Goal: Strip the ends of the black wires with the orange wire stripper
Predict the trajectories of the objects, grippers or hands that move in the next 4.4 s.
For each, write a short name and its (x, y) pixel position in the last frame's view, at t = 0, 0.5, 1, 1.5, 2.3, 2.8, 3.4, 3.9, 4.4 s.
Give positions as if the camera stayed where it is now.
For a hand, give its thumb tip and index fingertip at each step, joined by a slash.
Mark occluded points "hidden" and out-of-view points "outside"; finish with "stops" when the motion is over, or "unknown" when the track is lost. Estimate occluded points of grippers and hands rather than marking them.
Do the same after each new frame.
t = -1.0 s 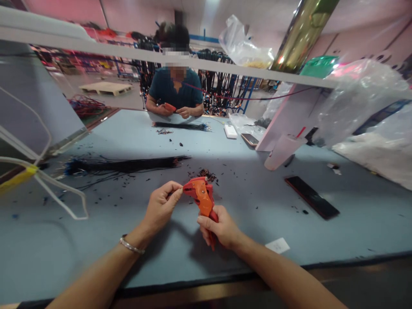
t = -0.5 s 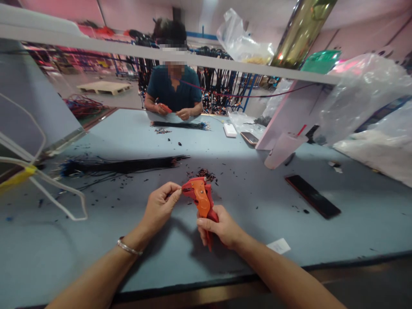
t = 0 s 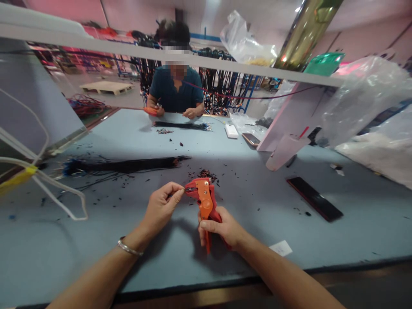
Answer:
short black wire: (185, 190) (184, 190) (184, 189) (184, 189) (180, 185) (182, 187) (189, 198) hidden hidden
left hand: (183, 190)/(184, 195) (183, 190)/(183, 195) (182, 190)/(184, 195) (182, 189)/(183, 194) (179, 186)/(179, 190) (180, 188)/(179, 194) (192, 197)/(190, 203) (198, 206)/(197, 206) (195, 208)/(191, 211)
right hand: (199, 225)/(202, 225) (200, 230)/(201, 228) (202, 229)/(202, 229) (205, 227)/(202, 226) (211, 221)/(203, 217) (205, 223)/(202, 218) (206, 223)/(203, 214) (208, 218)/(204, 202) (208, 215)/(206, 207)

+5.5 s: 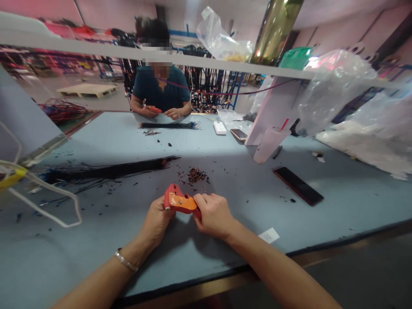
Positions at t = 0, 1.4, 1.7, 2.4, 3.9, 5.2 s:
orange wire stripper: (188, 204) (188, 199) (198, 189) (199, 193) (204, 195) (210, 206)
left hand: (183, 205)/(182, 207) (174, 191)/(176, 191) (170, 189)/(172, 188) (169, 187)/(167, 187) (166, 185)/(164, 188) (170, 186)/(169, 190)
right hand: (196, 210)/(195, 205) (196, 203)/(194, 191) (207, 196)/(202, 183) (211, 196)/(204, 185) (207, 206)/(208, 191) (214, 211)/(210, 198)

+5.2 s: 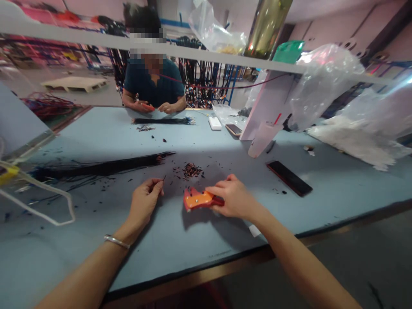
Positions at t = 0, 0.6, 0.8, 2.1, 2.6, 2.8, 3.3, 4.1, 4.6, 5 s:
orange wire stripper: (205, 200) (218, 205) (213, 185) (187, 206) (195, 184) (220, 204) (210, 181) (213, 183) (197, 191) (195, 190)
short black wire: (163, 179) (163, 179) (164, 179) (151, 174) (148, 173) (150, 173) (149, 174) (152, 174) (160, 176) (167, 181)
left hand: (165, 182)/(165, 186) (165, 182)/(164, 185) (165, 182)/(164, 185) (152, 178)/(153, 180) (147, 177)/(149, 178) (150, 177)/(151, 179) (149, 177)/(150, 178) (152, 177)/(153, 178) (160, 178)/(162, 179) (165, 182)/(167, 183)
right hand: (209, 205)/(205, 193) (225, 209)/(219, 198) (218, 190)/(216, 181) (192, 208)/(194, 197) (204, 188)/(201, 178) (229, 209)/(223, 198) (215, 187)/(217, 179) (219, 191)/(218, 180) (197, 202)/(196, 191) (194, 202)/(182, 195)

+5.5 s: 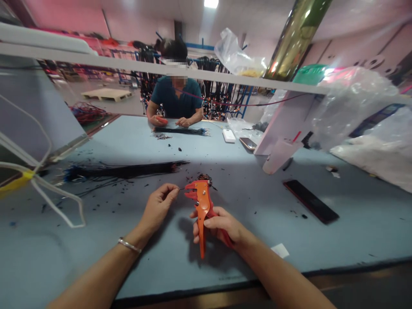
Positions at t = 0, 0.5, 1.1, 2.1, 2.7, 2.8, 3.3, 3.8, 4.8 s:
orange wire stripper: (204, 209) (205, 206) (204, 208) (203, 210) (204, 211) (204, 211) (203, 211) (201, 213) (220, 198)
left hand: (178, 189)/(178, 193) (180, 190)/(178, 195) (181, 192)/(181, 197) (182, 194)/(182, 199) (182, 194)/(182, 200) (181, 195)/(182, 200) (182, 195)/(183, 200) (181, 195)/(181, 199) (172, 186)/(171, 191)
right hand: (205, 224)/(193, 218) (205, 223)/(194, 216) (206, 227)/(194, 219) (201, 225)/(197, 226) (200, 223)/(201, 228) (200, 224)/(201, 229) (198, 225)/(200, 229) (192, 226)/(198, 231) (213, 207)/(210, 210)

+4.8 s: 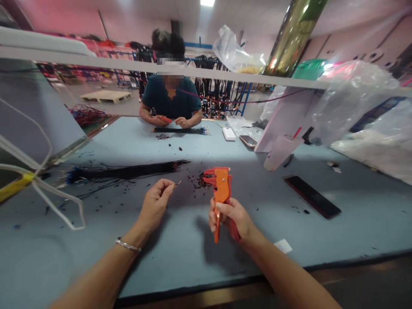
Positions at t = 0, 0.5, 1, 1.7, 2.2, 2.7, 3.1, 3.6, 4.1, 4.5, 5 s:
orange wire stripper: (222, 195) (207, 204) (210, 200) (207, 203) (207, 202) (204, 206) (199, 210) (200, 208) (196, 203) (196, 202) (197, 198)
short black wire: (177, 184) (180, 189) (182, 188) (188, 194) (192, 202) (193, 201) hidden hidden hidden hidden hidden
left hand: (174, 185)/(173, 190) (178, 190)/(175, 197) (180, 189)/(180, 195) (187, 194)/(186, 200) (190, 202)/(187, 211) (194, 201)/(191, 210) (201, 212)/(197, 212) (199, 207)/(196, 212) (196, 201)/(186, 210) (196, 200)/(187, 208) (196, 197)/(192, 203)
right hand: (216, 204)/(213, 208) (203, 219)/(200, 217) (206, 218)/(208, 216) (205, 218)/(204, 207) (205, 220)/(199, 214) (204, 222)/(202, 217) (205, 221)/(202, 207) (205, 220)/(203, 210) (203, 214)/(204, 208) (203, 212)/(204, 208) (202, 209)/(206, 205)

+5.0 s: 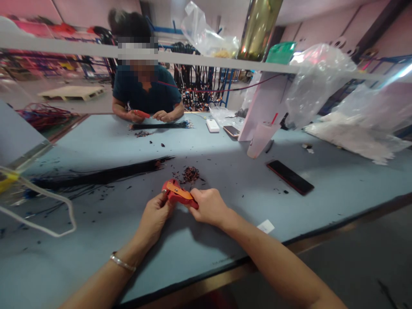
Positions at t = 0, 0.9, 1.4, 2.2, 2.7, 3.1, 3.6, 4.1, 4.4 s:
orange wire stripper: (183, 196) (217, 170) (195, 188) (195, 192) (196, 189) (195, 191) (190, 199) (186, 203) (187, 203)
left hand: (179, 195)/(177, 201) (167, 189)/(168, 192) (164, 189)/(165, 191) (164, 187)/(167, 189) (166, 187)/(166, 190) (165, 188)/(168, 184) (163, 186)/(161, 186) (164, 188)/(164, 189) (166, 188)/(166, 190)
right hand: (189, 205)/(192, 201) (217, 184)/(209, 167) (198, 214)/(187, 191) (188, 215)/(184, 201) (193, 213)/(185, 198) (199, 222)/(182, 197) (200, 225)/(180, 209) (194, 232)/(178, 215) (192, 226)/(179, 215)

